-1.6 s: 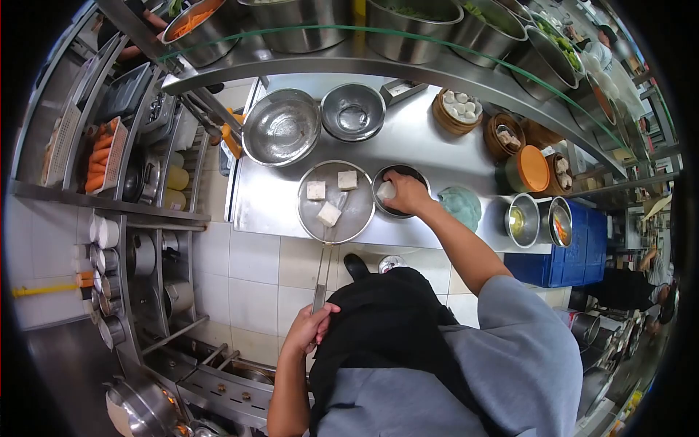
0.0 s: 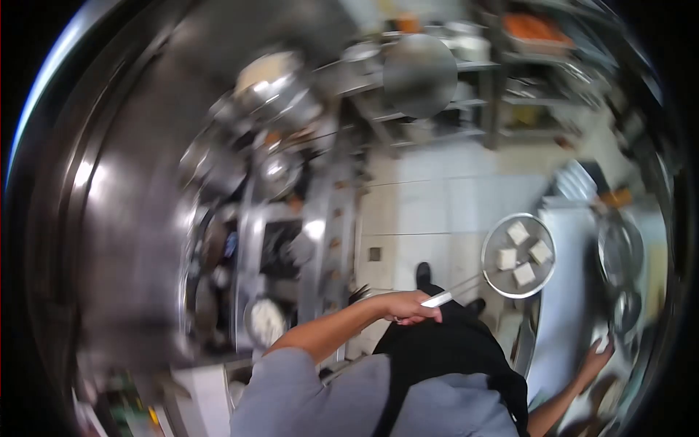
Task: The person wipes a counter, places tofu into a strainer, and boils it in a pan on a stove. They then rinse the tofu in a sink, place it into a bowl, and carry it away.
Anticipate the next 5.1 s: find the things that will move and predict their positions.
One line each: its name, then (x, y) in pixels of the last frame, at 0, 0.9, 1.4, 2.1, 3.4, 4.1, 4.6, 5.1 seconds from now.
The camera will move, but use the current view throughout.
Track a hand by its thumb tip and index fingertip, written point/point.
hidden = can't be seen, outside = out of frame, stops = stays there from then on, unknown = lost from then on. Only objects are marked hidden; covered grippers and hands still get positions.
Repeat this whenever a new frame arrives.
long-handled wire strainer: (518, 256) (202, 233) (213, 238) stops
tofu cubes: (522, 255) (199, 231) (212, 236) stops
steel ladle with wooden handle: hidden (286, 180) (286, 180) (286, 180) (217, 119) (212, 111) (202, 113) (238, 151)
left hand: (439, 314)/(437, 322) (207, 262)/(213, 261) (208, 258)/(214, 259) (279, 201)/(285, 205) (210, 122)/(210, 124) (201, 101)/(202, 103) (191, 100)/(193, 101) (223, 139)/(227, 144)
right hand: (604, 340)/(612, 336) (474, 273)/(475, 275) (462, 247)/(462, 250) (320, 96)/(322, 96) (275, 58)/(274, 51) (425, 146)/(429, 148) (401, 113)/(404, 116) (365, 128)/(369, 132)

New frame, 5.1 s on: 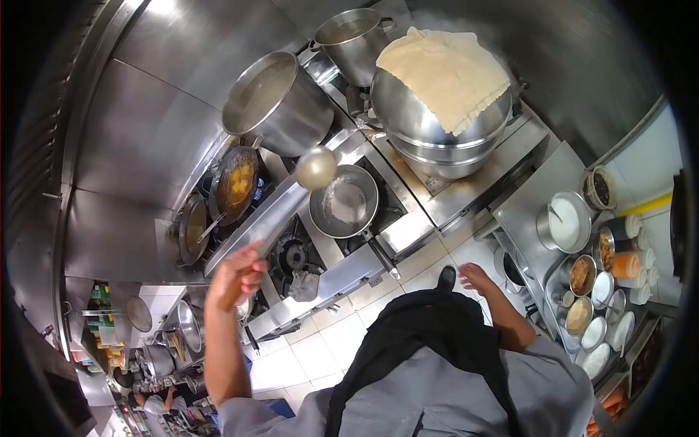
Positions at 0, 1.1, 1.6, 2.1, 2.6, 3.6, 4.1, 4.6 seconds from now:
steel ladle with wooden handle: (295, 194) (297, 247) (306, 235) stops
yellow-handled gas lighter: hidden hidden hidden hidden (112, 341) (346, 246) (329, 289) (333, 248)
left hand: (254, 253)/(263, 243) (311, 296)/(306, 289) (219, 314)/(212, 305) (119, 338)/(120, 335) (114, 346)/(109, 343) (352, 252)/(352, 246) (336, 294)/(330, 284) (336, 256)/(340, 250)
right hand: (461, 270)/(460, 270) (428, 275)/(427, 287) (377, 281)/(376, 287) (369, 273)/(366, 272) (375, 273)/(374, 269) (464, 301)/(470, 293) (453, 302)/(455, 296) (449, 292)/(454, 291)

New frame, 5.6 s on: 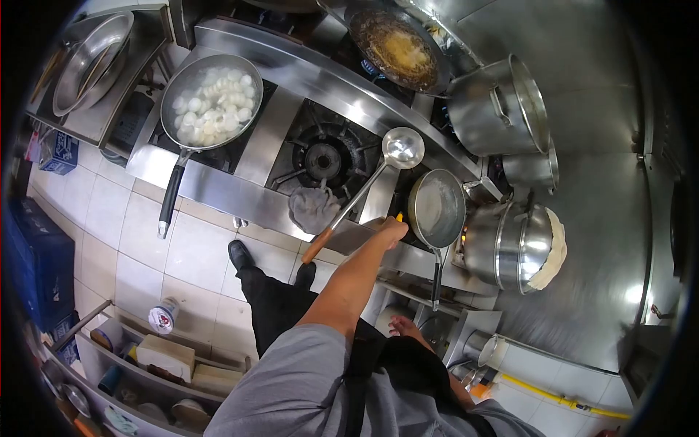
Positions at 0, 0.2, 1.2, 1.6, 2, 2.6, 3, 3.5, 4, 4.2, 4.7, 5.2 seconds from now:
steel colander bowl: hidden hidden hidden hidden hidden outside outside outside outside (163, 435) (23, 266) hidden
right hand: (395, 322)/(393, 319) (399, 325)/(395, 322) (311, 231)/(323, 217) (311, 228)/(317, 216) (320, 230)/(322, 218) (261, 312)/(250, 309) (250, 423)/(244, 418) outside outside (151, 426)/(146, 422) (194, 231)/(190, 239) (166, 181)/(169, 188)

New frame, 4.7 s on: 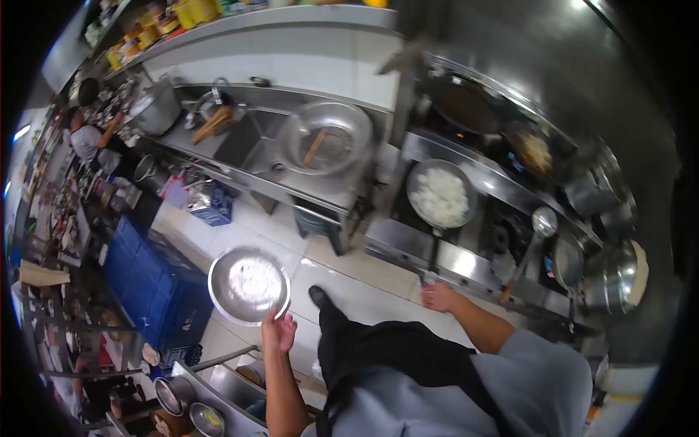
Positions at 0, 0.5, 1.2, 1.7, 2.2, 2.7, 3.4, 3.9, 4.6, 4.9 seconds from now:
steel colander bowl: (249, 285) (230, 134) (240, 139) (254, 155) (266, 149) stops
frying pan with black handle: (440, 194) (443, 197) (436, 199) (385, 171) (280, 118) (236, 125) (269, 149) (271, 141) (270, 134) (247, 132)
round white food slices: (440, 197) (443, 199) (438, 201) (384, 175) (285, 125) (244, 132) (278, 155) (276, 153) (270, 153) (270, 153)
chrome faucet: (218, 93) (218, 93) (218, 93) (218, 93) (218, 93) (218, 93) (218, 93) (218, 93) (208, 83) (201, 71)
left hand: (274, 308)/(280, 303) (215, 159)/(208, 143) (225, 172)/(220, 168) (246, 160)/(246, 163) (197, 174)/(201, 174) (172, 229)/(174, 232) (172, 245)/(174, 247) (184, 215)/(186, 218) (235, 105)/(240, 99) (220, 110)/(225, 108)
right hand: (430, 283)/(424, 289) (422, 245)/(422, 250) (401, 250)/(403, 253) (330, 235)/(333, 240) (221, 180)/(228, 181) (212, 167)/(218, 168) (259, 179)/(264, 180) (253, 169)/(256, 172) (238, 171)/(244, 171) (220, 167)/(224, 168)

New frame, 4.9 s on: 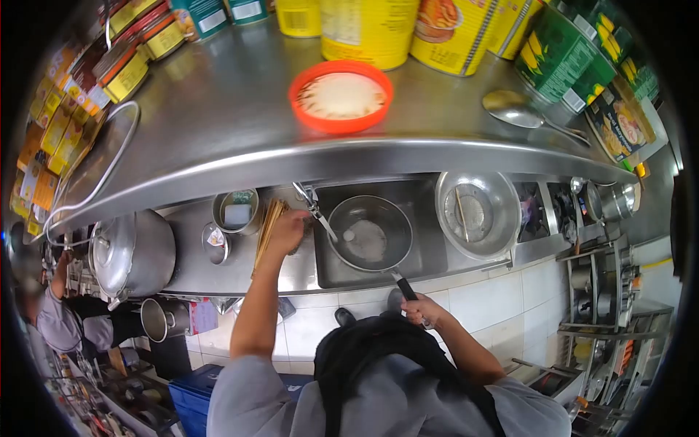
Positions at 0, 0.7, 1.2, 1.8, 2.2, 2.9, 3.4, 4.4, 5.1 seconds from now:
frying pan with black handle: (369, 233) (382, 222) (392, 214) (369, 234) (360, 232) (385, 220) (384, 215) (382, 232) (369, 226)
bamboo wok brush: (268, 229) (268, 229) (268, 229) (264, 244) (364, 248) (373, 257) (383, 260) (346, 255) (388, 242)
left hand: (305, 219)/(306, 211) (341, 213)/(338, 207) (330, 222)/(332, 221) (267, 284)/(251, 267) (359, 270)/(352, 252) (361, 270)/(362, 255) (376, 272)/(374, 259) (338, 270)/(340, 249) (370, 258)/(371, 240)
right hand: (405, 306)/(408, 303) (409, 291)/(411, 287) (428, 281)/(432, 273) (407, 308)/(411, 303) (404, 303)/(406, 297) (426, 293)/(427, 288) (431, 283)/(433, 279) (420, 298)/(423, 293) (408, 295)/(412, 289)

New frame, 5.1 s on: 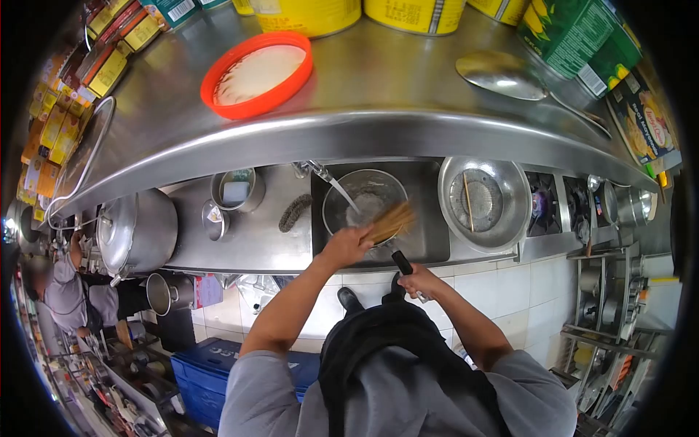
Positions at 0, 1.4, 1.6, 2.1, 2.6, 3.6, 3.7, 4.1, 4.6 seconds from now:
steel colander bowl: hidden hidden hidden (371, 192) (356, 206) (345, 261) (350, 267) (344, 267) (285, 261)
frying pan with black handle: (366, 208) hidden (433, 237) (386, 215) (397, 220) (405, 213) (404, 209) (399, 203) (360, 217)
round white food slices: hidden hidden hidden (383, 221) (396, 224) (402, 217) (402, 214) (396, 207) (359, 219)
bamboo wok brush: (387, 225) hidden (270, 215) stops
left hand: (364, 242)/(366, 223) (356, 223)/(355, 224) (353, 224)/(352, 227) (347, 215)/(339, 197) (344, 241)/(336, 220) (314, 273)/(314, 250) (319, 276)/(319, 255) (318, 279)/(315, 254) (277, 290)/(280, 290)
right hand: (402, 284)/(407, 277) (450, 285)/(452, 279) (445, 286)/(449, 278) (413, 296)/(416, 294) (416, 297)/(420, 294) (426, 289)/(430, 285) (426, 285)/(430, 281) (424, 283)/(429, 278) (400, 299)/(403, 291)

